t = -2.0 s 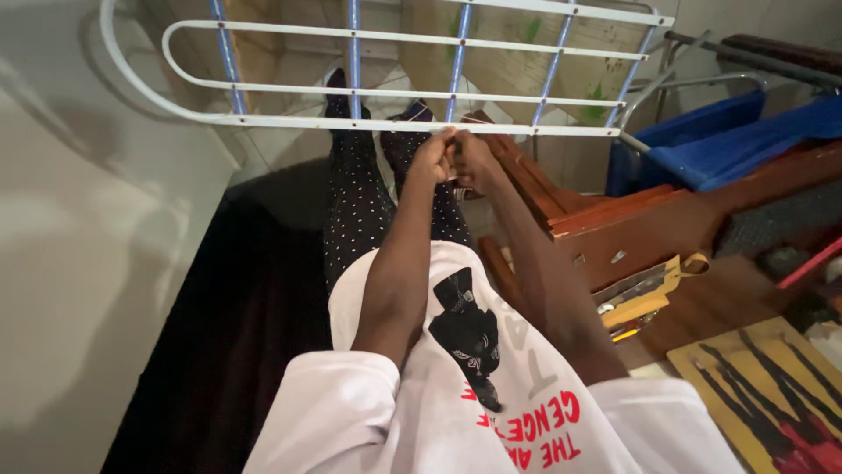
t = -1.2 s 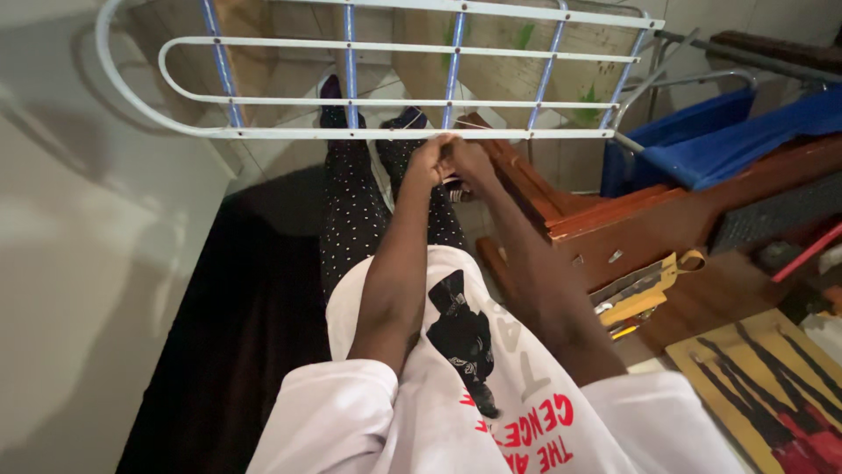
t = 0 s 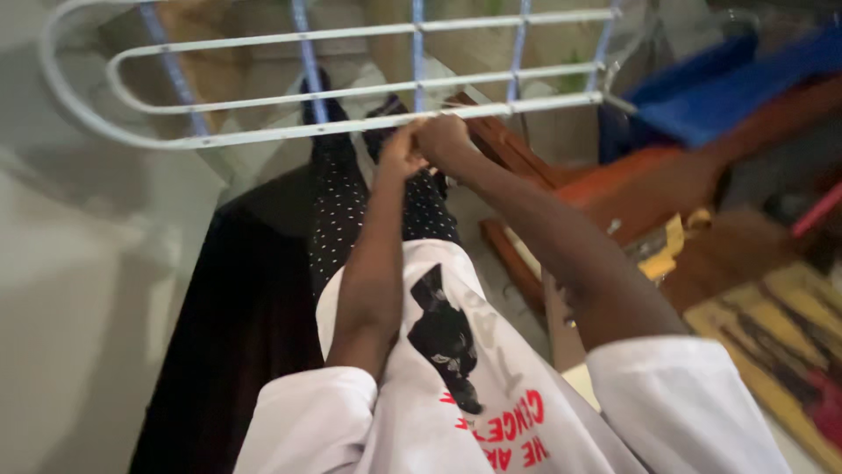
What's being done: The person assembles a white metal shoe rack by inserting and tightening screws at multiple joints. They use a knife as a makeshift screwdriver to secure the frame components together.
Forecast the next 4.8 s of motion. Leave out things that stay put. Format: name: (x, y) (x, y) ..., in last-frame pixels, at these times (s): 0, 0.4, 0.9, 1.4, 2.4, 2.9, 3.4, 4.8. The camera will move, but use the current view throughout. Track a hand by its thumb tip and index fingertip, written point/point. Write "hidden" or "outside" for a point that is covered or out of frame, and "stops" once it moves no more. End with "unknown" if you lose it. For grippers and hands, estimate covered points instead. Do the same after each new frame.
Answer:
left hand: (420, 116)/(427, 122) (419, 135)/(421, 139) (430, 125)/(432, 134) (447, 106)/(450, 114) (468, 87)/(473, 102) (454, 102)/(455, 113) (436, 122)/(436, 127) (388, 172)/(383, 159)
right hand: (423, 155)/(434, 143) (405, 163)/(408, 173) (419, 152)/(426, 151) (423, 147)/(431, 141) (432, 132)/(432, 141) (439, 134)/(442, 142) (432, 136)/(441, 133) (395, 157)/(383, 150)

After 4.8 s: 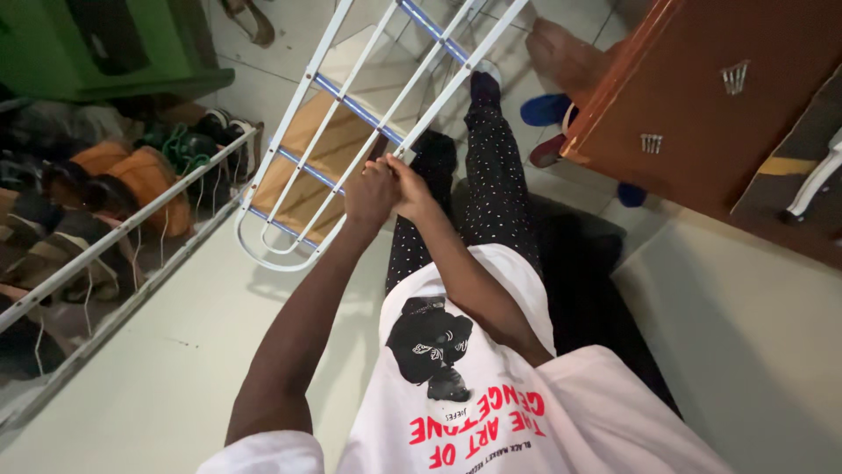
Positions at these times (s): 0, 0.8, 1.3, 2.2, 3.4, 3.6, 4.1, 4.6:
small dark red screwdriver: hidden hidden hidden hidden hidden (397, 128) (456, 152) (453, 176)
left hand: (386, 176)/(377, 169) (390, 181)/(382, 181) (392, 179)/(394, 168) (390, 169)/(382, 164) (370, 162)/(365, 150) (382, 158)/(377, 148) (401, 146)/(397, 150) (395, 150)/(387, 151)
right hand: (390, 156)/(378, 160) (396, 163)/(377, 167) (403, 152)/(390, 157) (389, 164)/(385, 156) (389, 146)/(380, 134) (389, 136)/(379, 129) (444, 153)/(437, 153) (450, 176)/(443, 177)

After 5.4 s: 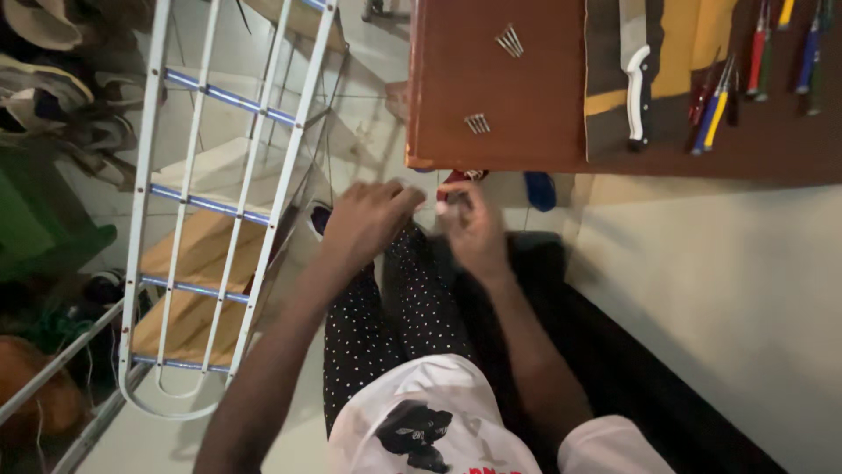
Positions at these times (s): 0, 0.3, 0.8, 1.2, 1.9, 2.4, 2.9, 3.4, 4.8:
small dark red screwdriver: (453, 196) (525, 167) (566, 92) (560, 66) (336, 249) (289, 248) (282, 248) (275, 248) hidden
long silver screw: hidden (510, 134) (552, 57) (533, 37) hidden hidden hidden hidden hidden
left hand: (409, 211)/(413, 200) (480, 133)/(468, 98) (468, 125)/(463, 111) (462, 122)/(462, 113) (303, 275)/(299, 270) (259, 268)/(250, 264) (254, 265)/(243, 255) (256, 261)/(244, 255) (254, 260)/(243, 262)
right hand: (440, 208)/(438, 202) (514, 150)/(520, 152) (557, 69)/(560, 72) (547, 51)/(550, 45) (313, 266)/(309, 260) (277, 247)/(262, 250) (268, 249)/(255, 254) (269, 249)/(257, 253) (253, 245)/(240, 252)

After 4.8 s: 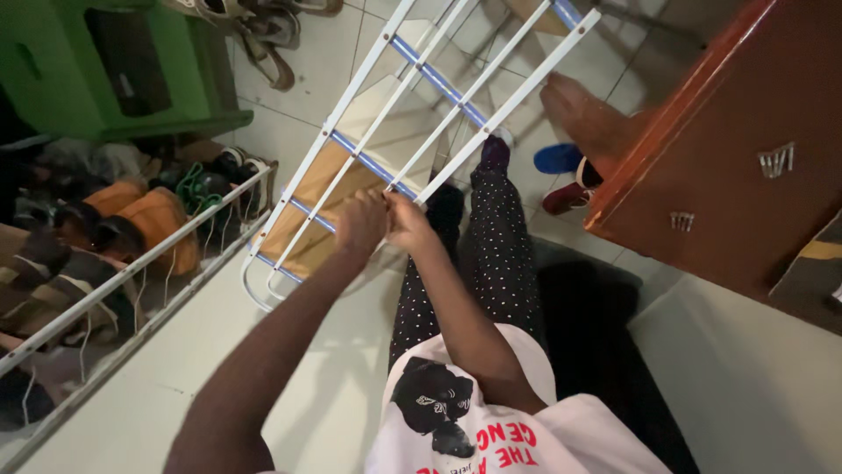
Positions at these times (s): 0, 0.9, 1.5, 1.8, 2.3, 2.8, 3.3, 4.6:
kitchen knife with black and white handle: outside outside outside outside outside (449, 250) (373, 234) (374, 230)
small dark red screwdriver: hidden hidden hidden hidden (744, 157) (696, 151) stops
left hand: (382, 209)/(371, 206) (385, 210)/(381, 197) (384, 220)/(377, 217) (482, 220)/(475, 212) (689, 177)/(668, 160) (421, 289)/(434, 280) (361, 280)/(347, 276) (357, 274)/(344, 275)
right hand: (381, 190)/(368, 193) (378, 192)/(375, 194) (382, 195)/(368, 196) (559, 263)/(535, 263) outside (427, 279)/(414, 274) (385, 225)/(370, 227) (384, 227)/(368, 224)

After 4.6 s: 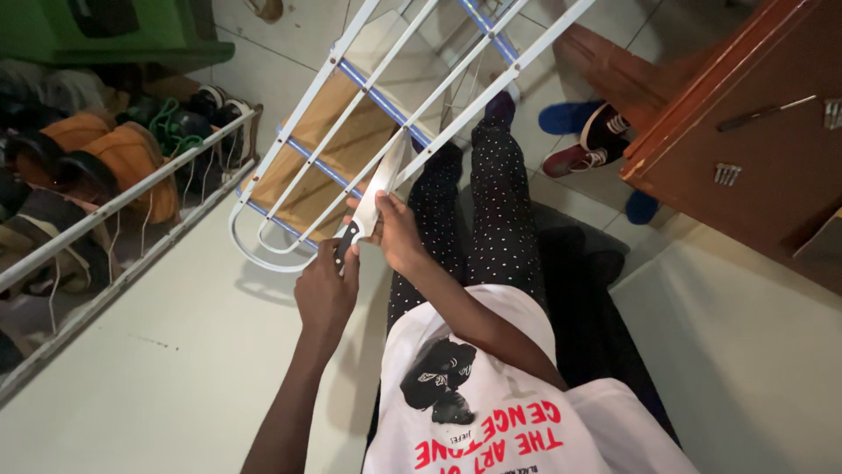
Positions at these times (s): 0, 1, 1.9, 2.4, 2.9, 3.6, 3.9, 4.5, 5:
kitchen knife with black and white handle: (374, 198) (363, 195) (356, 194) (343, 190) (354, 187) stops
left hand: (353, 246)/(338, 246) (348, 234)/(339, 240) (339, 249)/(327, 242) (327, 224)/(308, 232) (327, 234)/(315, 223) (339, 226)/(327, 236) (355, 234)/(332, 236) (343, 223)/(316, 233) (336, 223)/(330, 236)
right hand: (382, 192)/(362, 188) (364, 190)/(340, 197) (379, 184)/(352, 194) (383, 170)/(352, 184) (360, 170)/(351, 183) (386, 176)/(353, 187) (362, 173)/(352, 183) (370, 172)/(345, 171) (366, 173)/(340, 176)

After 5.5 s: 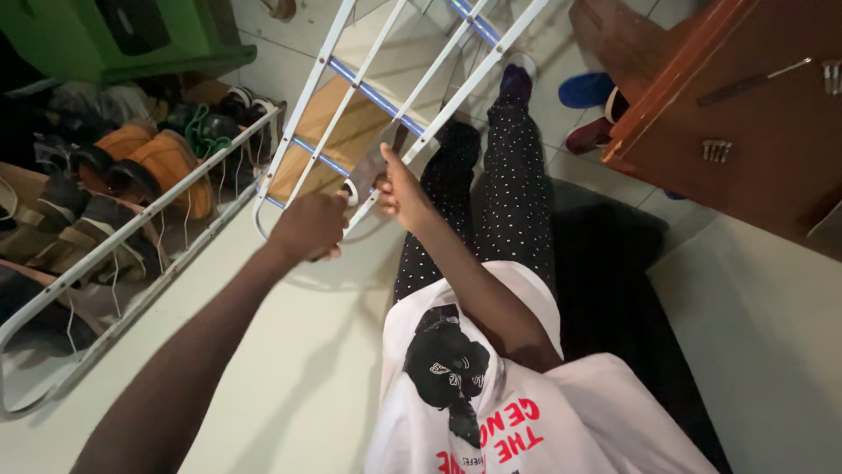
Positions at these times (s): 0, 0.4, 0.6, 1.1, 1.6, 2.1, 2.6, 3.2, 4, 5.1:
kitchen knife with black and white handle: (364, 175) (361, 172) (354, 177) (382, 185) outside outside outside outside hidden hidden
small dark red screwdriver: (751, 83) (751, 83) (751, 83) (751, 83) (751, 83) (785, 50) hidden hidden (396, 163) hidden
left hand: (342, 200)/(337, 222) (340, 205)/(329, 202) (342, 218)/(335, 219) (373, 241)/(382, 260) (723, 156)/(704, 131) (745, 133)/(725, 112) (786, 79)/(760, 77) (470, 168)/(454, 179) (390, 176)/(383, 170) (389, 150)/(380, 149)
right hand: (384, 148)/(374, 171) (375, 149)/(357, 151) (407, 141)/(376, 161) (389, 164)/(367, 167) outside outside outside (491, 178)/(474, 176) (395, 152)/(379, 155) (400, 141)/(384, 141)

